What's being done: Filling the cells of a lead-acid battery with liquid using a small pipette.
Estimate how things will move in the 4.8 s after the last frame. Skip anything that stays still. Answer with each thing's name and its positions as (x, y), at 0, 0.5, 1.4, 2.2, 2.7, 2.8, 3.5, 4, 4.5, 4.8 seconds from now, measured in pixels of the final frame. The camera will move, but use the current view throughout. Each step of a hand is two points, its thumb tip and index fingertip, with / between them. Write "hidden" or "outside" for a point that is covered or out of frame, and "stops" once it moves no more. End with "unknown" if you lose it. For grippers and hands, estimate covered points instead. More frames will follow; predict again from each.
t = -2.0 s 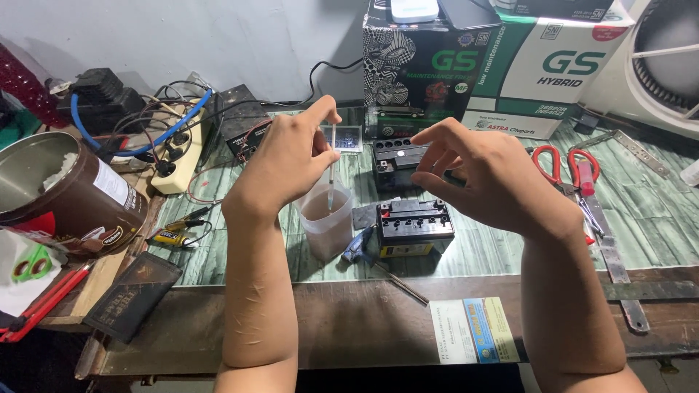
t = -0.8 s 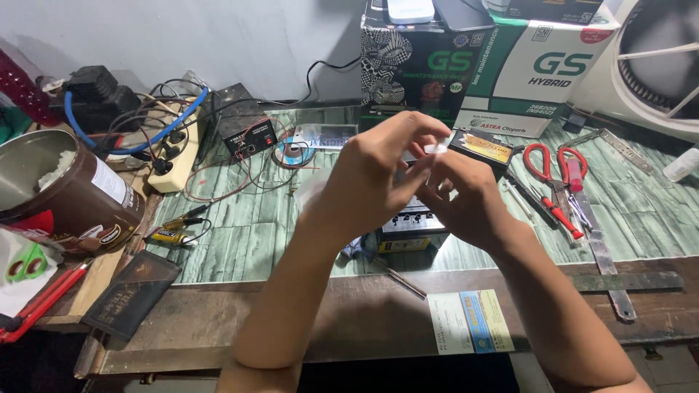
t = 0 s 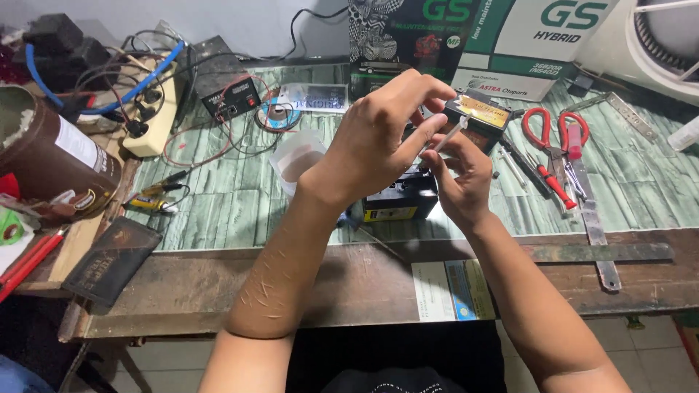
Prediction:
small clear plastic syringe (pipette): (446, 141) (419, 142) stops
left hand: (441, 118)/(447, 99) (436, 126)/(435, 110) (422, 131)/(419, 124) (415, 136)/(422, 131) (413, 131)/(423, 124) (414, 129)/(425, 122) (415, 129)/(423, 125) (413, 122)/(425, 111) (416, 116)/(426, 104) (418, 115)/(426, 104)
right hand: (428, 153)/(427, 142) (408, 165)/(414, 158) (406, 164)/(413, 164) (411, 166)/(411, 161) (410, 165)/(412, 162) (409, 164)/(411, 162) stops

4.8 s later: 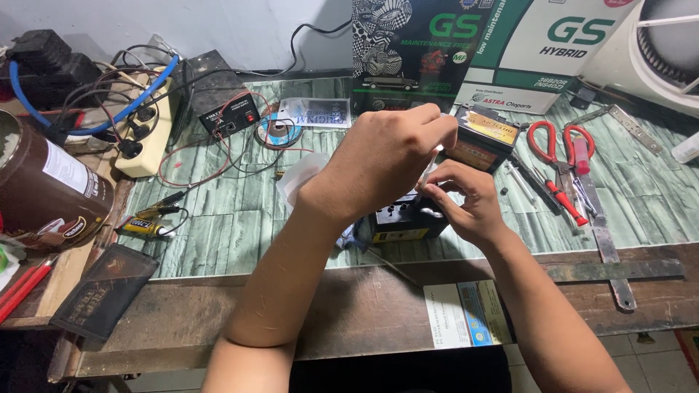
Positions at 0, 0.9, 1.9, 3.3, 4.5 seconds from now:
small clear plastic syringe (pipette): (428, 171) (429, 167) (429, 165) (432, 157) (343, 108)
left hand: (433, 142)/(443, 132) (432, 136)/(448, 124) (433, 131)/(451, 115) (439, 122)/(451, 113) (348, 124)/(361, 41)
right hand: (424, 184)/(420, 186) (424, 186)/(421, 185) (421, 192)/(421, 185) (420, 194)/(419, 187) (337, 145)/(342, 140)

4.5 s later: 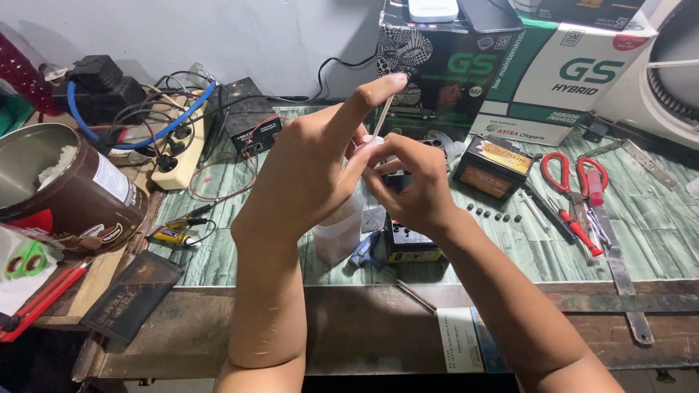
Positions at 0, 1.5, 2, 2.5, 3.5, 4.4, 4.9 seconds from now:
small clear plastic syringe (pipette): (375, 136) (444, 120) (454, 151) (462, 188) (439, 199) (425, 202) (439, 194)
left hand: (378, 151)/(398, 82) (408, 129)/(407, 89) (452, 144)/(448, 119) (417, 248)/(426, 251) (426, 213)/(426, 200) (420, 185)/(428, 184) (437, 186)/(441, 183)
right hand: (365, 169)/(371, 164) (430, 140)/(433, 140) (441, 167)/(454, 166) (454, 196)/(456, 187) (433, 215)/(434, 207) (434, 200)/(441, 197) (448, 192)/(467, 196)

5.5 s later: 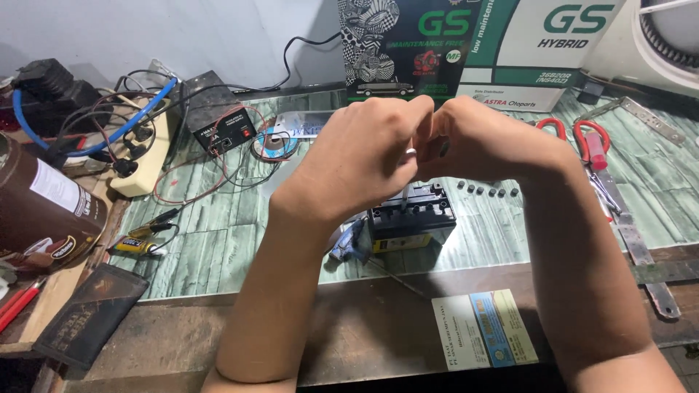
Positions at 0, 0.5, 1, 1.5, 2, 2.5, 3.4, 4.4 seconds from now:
small clear plastic syringe (pipette): (408, 175) (411, 164) (409, 178) (409, 181) (410, 174) (410, 167) (411, 157) (364, 120)
left hand: (403, 152)/(406, 143) (410, 139)/(409, 135) (405, 149)/(407, 151) (400, 150)/(405, 142) (398, 138)/(413, 123) (405, 138)/(420, 106) (407, 121)/(431, 87) (340, 139)/(356, 133)
right hand: (426, 169)/(441, 174) (412, 180)/(428, 179) (419, 174)/(435, 176) (426, 172)/(460, 167) (410, 176)/(444, 178) (408, 175)/(444, 178) (415, 176)/(435, 182) (350, 135)/(429, 54)

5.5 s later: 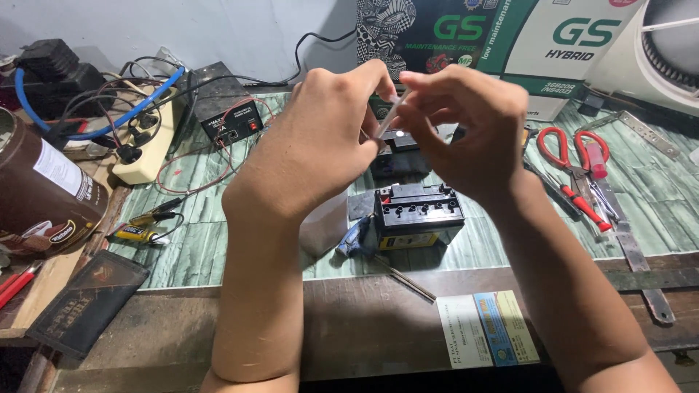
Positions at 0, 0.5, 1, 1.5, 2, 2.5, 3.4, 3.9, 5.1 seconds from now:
small clear plastic syringe (pipette): (389, 118) (396, 159) (389, 164) (395, 176) stops
left hand: (363, 137)/(387, 109) (364, 141)/(372, 118) (371, 151)/(371, 139) (372, 160)/(387, 143) (374, 162)/(391, 137) (365, 158)/(373, 154) (389, 156)/(392, 145) (386, 153)/(398, 133) (388, 140)/(407, 118)
right hand: (395, 105)/(403, 82) (399, 142)/(396, 134) (391, 152)/(391, 136) (405, 154)/(407, 155) (403, 150)/(398, 157) (392, 168)/(388, 167) (396, 177)/(397, 172) (391, 184)/(392, 185) (385, 183)/(411, 186)

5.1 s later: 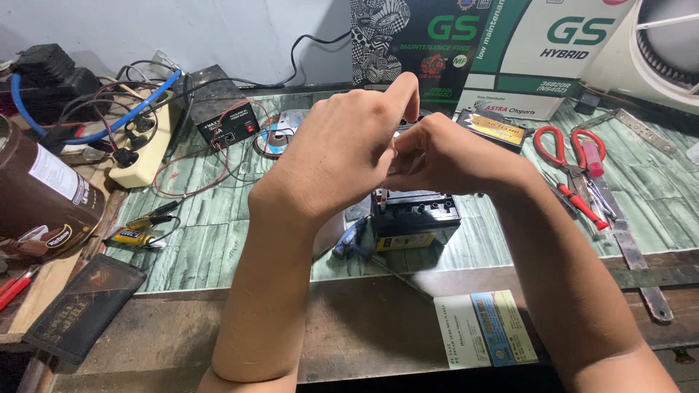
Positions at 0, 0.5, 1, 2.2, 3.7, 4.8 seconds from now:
left hand: (381, 140)/(400, 118) (382, 139)/(400, 117) (380, 139)/(398, 119) (383, 135)/(400, 110) (392, 135)/(395, 135) (395, 124)/(395, 127)
right hand: (380, 184)/(407, 186) (379, 186)/(407, 188) (382, 185)/(404, 187) (387, 184)/(422, 181) (390, 179)/(415, 181) (394, 175)/(398, 168)

